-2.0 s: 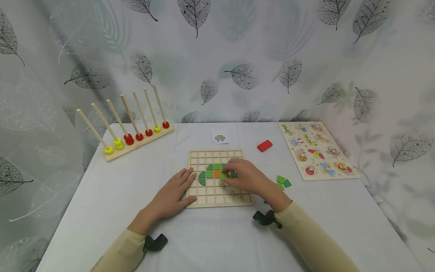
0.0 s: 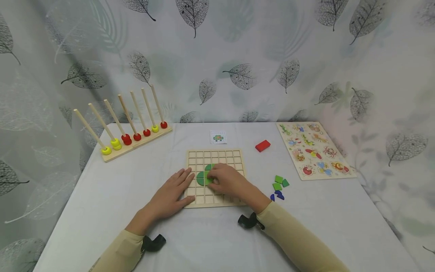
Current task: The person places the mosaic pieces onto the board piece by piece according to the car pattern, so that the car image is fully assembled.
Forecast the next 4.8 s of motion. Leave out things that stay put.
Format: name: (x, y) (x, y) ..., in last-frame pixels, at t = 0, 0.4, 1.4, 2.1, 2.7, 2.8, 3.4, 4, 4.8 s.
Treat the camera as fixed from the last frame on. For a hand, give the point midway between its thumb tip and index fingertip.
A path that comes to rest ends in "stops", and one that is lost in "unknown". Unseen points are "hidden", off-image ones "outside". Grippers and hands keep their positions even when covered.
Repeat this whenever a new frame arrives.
right hand: (210, 183) (209, 183) (209, 183) (218, 176) (232, 174) (233, 173) (243, 171) (252, 171) (270, 170)

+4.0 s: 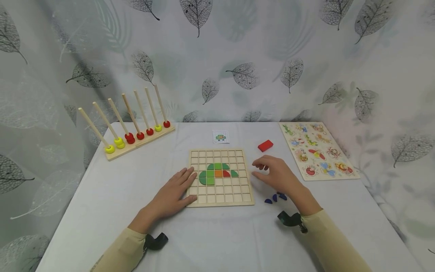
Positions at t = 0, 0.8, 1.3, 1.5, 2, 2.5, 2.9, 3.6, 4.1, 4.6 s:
light green square tile: (282, 179) (282, 179) (282, 179) (282, 179) (281, 179) (280, 177) (279, 176) (276, 175) (272, 173) (265, 171)
right hand: (255, 171) (273, 170) (281, 173) (283, 175) (284, 180) (282, 179) (281, 179) (277, 176) (273, 175) (266, 173)

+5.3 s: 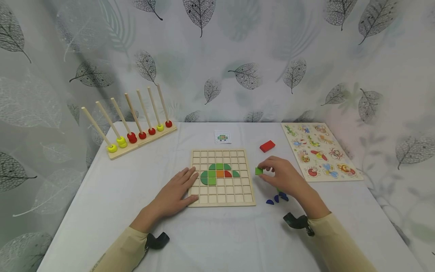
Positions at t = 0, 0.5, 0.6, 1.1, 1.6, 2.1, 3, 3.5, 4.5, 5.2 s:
light green square tile: (259, 172) (255, 171) (253, 172) (243, 175) (237, 175) (233, 176) (225, 177) (221, 180) stops
right hand: (260, 174) (256, 174) (255, 174) (246, 177) (239, 178) (234, 178) (225, 180) (222, 182) stops

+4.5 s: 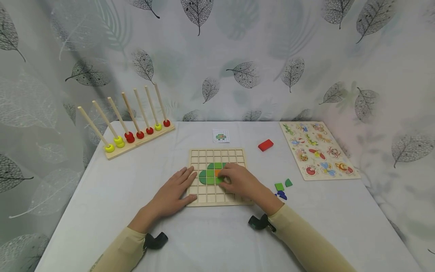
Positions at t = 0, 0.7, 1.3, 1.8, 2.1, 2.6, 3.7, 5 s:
right hand: (221, 183) (220, 183) (223, 180) (233, 175) (242, 173) (252, 172) (269, 173) (281, 186)

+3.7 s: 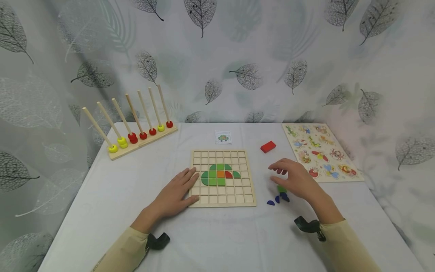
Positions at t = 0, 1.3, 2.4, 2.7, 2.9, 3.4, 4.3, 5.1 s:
light green square tile: (281, 189) (281, 187) (279, 183) (279, 182) (279, 183) (275, 181) (264, 177) (256, 175)
right hand: (272, 175) (283, 188) (280, 185) (280, 185) (280, 185) (275, 183) (265, 179) (257, 177)

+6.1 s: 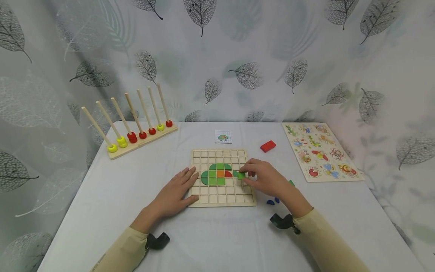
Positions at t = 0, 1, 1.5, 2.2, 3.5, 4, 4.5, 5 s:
light green square tile: (241, 175) (233, 179) (231, 180) stops
right hand: (242, 178) (234, 182) (232, 182) (231, 183) (233, 180) (245, 175) (259, 173) (271, 171)

